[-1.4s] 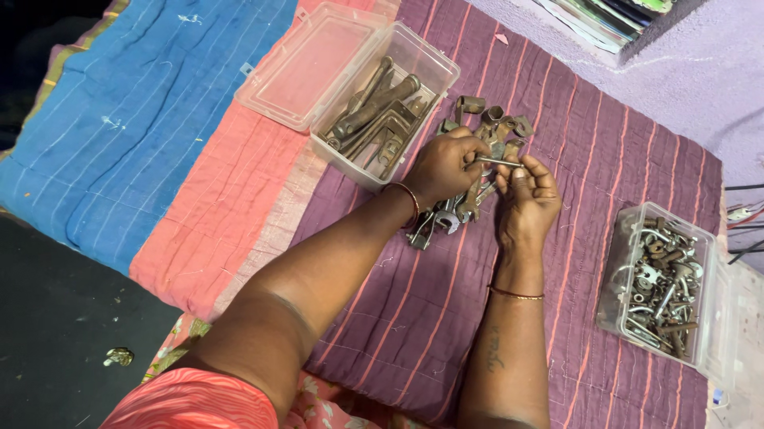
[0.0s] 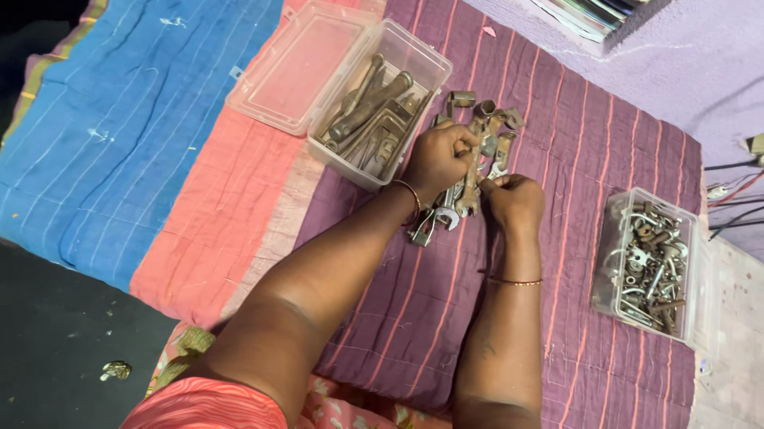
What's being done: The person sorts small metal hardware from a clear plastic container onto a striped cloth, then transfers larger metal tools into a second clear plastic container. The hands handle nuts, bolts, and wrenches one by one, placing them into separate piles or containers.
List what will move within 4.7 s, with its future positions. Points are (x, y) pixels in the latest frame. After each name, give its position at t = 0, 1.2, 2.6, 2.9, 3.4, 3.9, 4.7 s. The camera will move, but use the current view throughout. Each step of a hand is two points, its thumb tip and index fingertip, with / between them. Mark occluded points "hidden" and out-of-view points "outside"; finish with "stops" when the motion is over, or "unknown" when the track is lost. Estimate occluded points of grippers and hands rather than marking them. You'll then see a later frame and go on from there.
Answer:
small slim silver wrench: hidden (452, 85) (405, 133) stops
silver open-ended wrench: hidden hidden hidden (489, 171) (510, 173) (493, 112) hidden
left hand: (468, 152)/(473, 144) (447, 105)/(444, 89) (466, 134)/(479, 127) (473, 180)/(480, 172) (498, 192)/(504, 173) (480, 136)/(482, 128) (363, 69)/(349, 58)
right hand: (482, 182)/(495, 195) (520, 157)/(515, 154) (490, 164)/(493, 158) (477, 177)/(482, 162) (529, 164)/(549, 158) (530, 164)/(534, 155) (521, 162)/(521, 153)

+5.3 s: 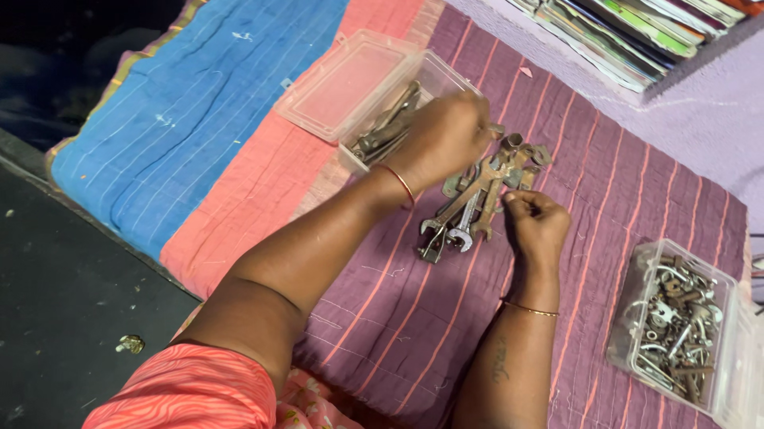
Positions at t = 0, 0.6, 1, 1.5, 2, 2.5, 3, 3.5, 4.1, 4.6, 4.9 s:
small tarnished wrench: hidden (504, 209) (514, 214) (539, 199) (534, 140) hidden hidden hidden hidden hidden hidden
flat brass-colored metal latch piece: (526, 180) (526, 180) (526, 180) (526, 180) (526, 180) (526, 180) (526, 180) (529, 189) (537, 188) (521, 192) (492, 130)
left hand: (486, 133)/(480, 131) (492, 207)/(494, 195) (489, 208)/(495, 197) (511, 202)/(527, 179) (510, 144)/(509, 145) (428, 104)/(398, 89) (429, 87)/(409, 75) (446, 108)/(416, 104) (507, 176)/(506, 164) (498, 193)/(521, 165) (478, 139)/(483, 137)
right hand: (509, 199)/(513, 196) (496, 219)/(501, 208) (530, 220)/(538, 214) (557, 206)/(568, 196) (550, 190)/(559, 181) (534, 192)/(539, 184) (547, 189)/(548, 186) (520, 198)/(537, 188) (554, 197)/(552, 189) (536, 192)/(538, 178) (541, 191)/(542, 178)

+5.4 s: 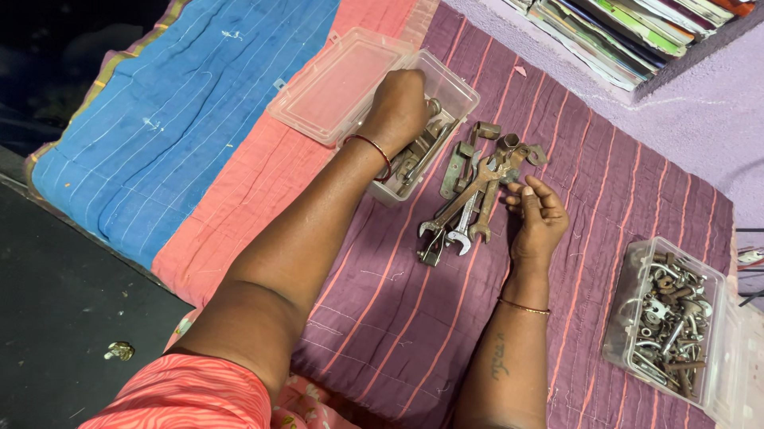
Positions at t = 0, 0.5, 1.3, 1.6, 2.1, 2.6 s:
rusty rounded metal bracket: (535, 155) (535, 155) (535, 155) (526, 151) (512, 143) hidden
left hand: (434, 103)/(420, 95) (515, 190)/(513, 164) (494, 208)/(494, 170) (492, 208)/(493, 172) (494, 208)/(492, 176) (496, 206)/(497, 169)
right hand: (526, 188)/(528, 179) (544, 191)/(545, 184) (536, 170)/(547, 146) (524, 180)/(528, 160) (532, 138)/(529, 132) (503, 102)/(501, 93)

